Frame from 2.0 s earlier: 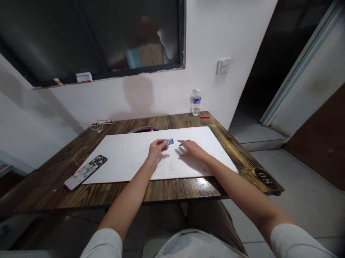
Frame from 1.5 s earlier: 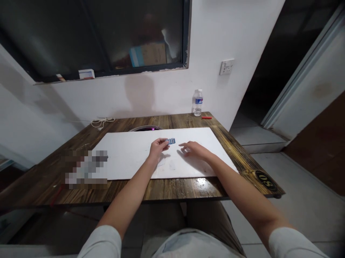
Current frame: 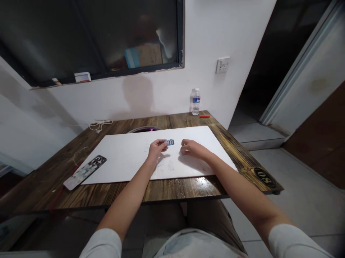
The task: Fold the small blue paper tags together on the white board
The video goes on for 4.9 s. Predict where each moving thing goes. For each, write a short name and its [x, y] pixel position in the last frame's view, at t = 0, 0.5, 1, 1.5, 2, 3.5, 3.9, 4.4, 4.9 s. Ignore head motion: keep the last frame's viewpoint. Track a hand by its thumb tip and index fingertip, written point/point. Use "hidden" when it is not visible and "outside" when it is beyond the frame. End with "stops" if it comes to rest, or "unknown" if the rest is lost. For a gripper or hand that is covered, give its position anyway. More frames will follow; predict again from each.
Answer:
bunch of small blue paper tags: [170, 143] [171, 143] [174, 144] [177, 145] [174, 144] [172, 143] [172, 143] [174, 145] [176, 149]
small blue paper tag: hidden hidden hidden hidden hidden hidden [187, 148] [179, 149] hidden
left hand: [169, 142]/[166, 141] [169, 142]/[167, 142] [173, 145]/[170, 144] [175, 147]/[172, 146] [173, 145]/[170, 143] [171, 143]/[168, 143] [171, 143]/[168, 143] [173, 145]/[170, 144] [175, 147]/[174, 146]
right hand: [183, 153]/[181, 155] [179, 146]/[178, 147] [180, 143]/[179, 144] [178, 146]/[180, 141] [179, 144]/[180, 141] [194, 155]/[193, 152] [185, 150]/[187, 147] [181, 150]/[182, 149] [181, 147]/[179, 150]

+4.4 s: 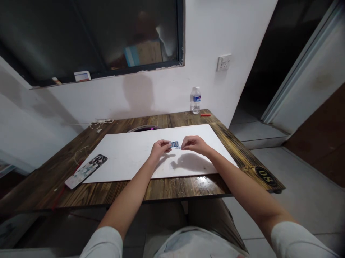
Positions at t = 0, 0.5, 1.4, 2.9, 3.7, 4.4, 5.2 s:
right hand: [181, 149]/[183, 148] [182, 146]/[180, 149] [185, 142]/[176, 134] [203, 154]/[201, 149] stops

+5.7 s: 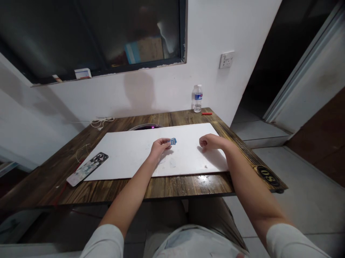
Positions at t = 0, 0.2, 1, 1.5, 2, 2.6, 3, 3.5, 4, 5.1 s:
bunch of small blue paper tags: [173, 141] [173, 141] [174, 143] [176, 142] [173, 139] [171, 139] [171, 138] [170, 137] [167, 137] [167, 136]
white rectangular board: [161, 149] [161, 149] [161, 149] [161, 149] [161, 149] [161, 149] [159, 147] [155, 143] stops
left hand: [172, 143]/[170, 140] [172, 143]/[170, 140] [175, 145]/[173, 140] [176, 143]/[174, 140] [171, 139]/[169, 138] [169, 139]/[166, 138] [169, 138]/[166, 137] [168, 137]/[165, 136] [166, 137]/[163, 138] [166, 136]/[162, 136]
right hand: [204, 152]/[202, 148] [203, 151]/[202, 148] [182, 143]/[181, 146] [179, 145]/[176, 147] [175, 153]/[175, 151] [173, 169]/[172, 161] [172, 164]/[171, 157] [170, 152]/[171, 151] [174, 141]/[176, 146] [167, 148]/[171, 151]

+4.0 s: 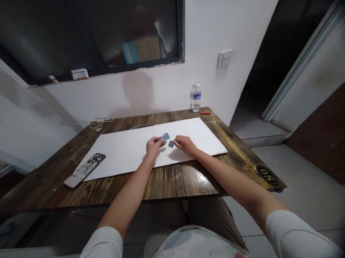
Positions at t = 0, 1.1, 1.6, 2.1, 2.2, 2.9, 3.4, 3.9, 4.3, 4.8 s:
bunch of small blue paper tags: [165, 137] [166, 136] [163, 135] [163, 136] [164, 136] [172, 144] [172, 142] stops
left hand: [165, 138]/[162, 138] [164, 136]/[160, 137] [161, 135]/[158, 136] [162, 136]/[158, 136] [163, 136]/[159, 136] [172, 143]/[170, 142] [167, 140]/[167, 138] [151, 144]/[150, 144] [150, 150]/[151, 150] [150, 149]/[152, 149]
right hand: [173, 142]/[175, 146] [166, 148]/[170, 151] [162, 167]/[160, 161] [164, 161]/[164, 163] [165, 158]/[164, 159] [170, 142]/[171, 143] [171, 140]/[173, 142] stops

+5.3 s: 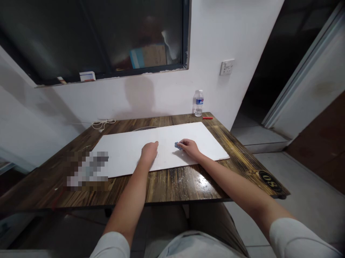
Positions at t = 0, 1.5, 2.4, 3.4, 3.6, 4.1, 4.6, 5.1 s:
left hand: [154, 150]/[157, 146] [174, 147]/[172, 147] [172, 151]/[169, 151] [157, 158]/[157, 155] [158, 159]/[157, 157] [158, 159]/[155, 158] [170, 149]/[171, 150] [173, 146]/[173, 150]
right hand: [177, 144]/[178, 146] [175, 143]/[177, 146] [172, 149]/[176, 150] [176, 145]/[179, 148] stops

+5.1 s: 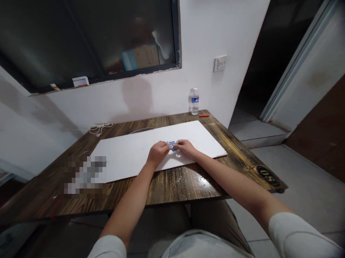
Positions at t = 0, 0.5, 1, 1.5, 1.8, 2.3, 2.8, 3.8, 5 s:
left hand: [170, 147]/[171, 151] [170, 149]/[173, 148] [164, 150]/[163, 145] [167, 154]/[168, 152] [166, 154]/[167, 156] [167, 154]/[167, 155] [165, 144]/[168, 143] [170, 151]/[172, 152] [147, 148]/[149, 146]

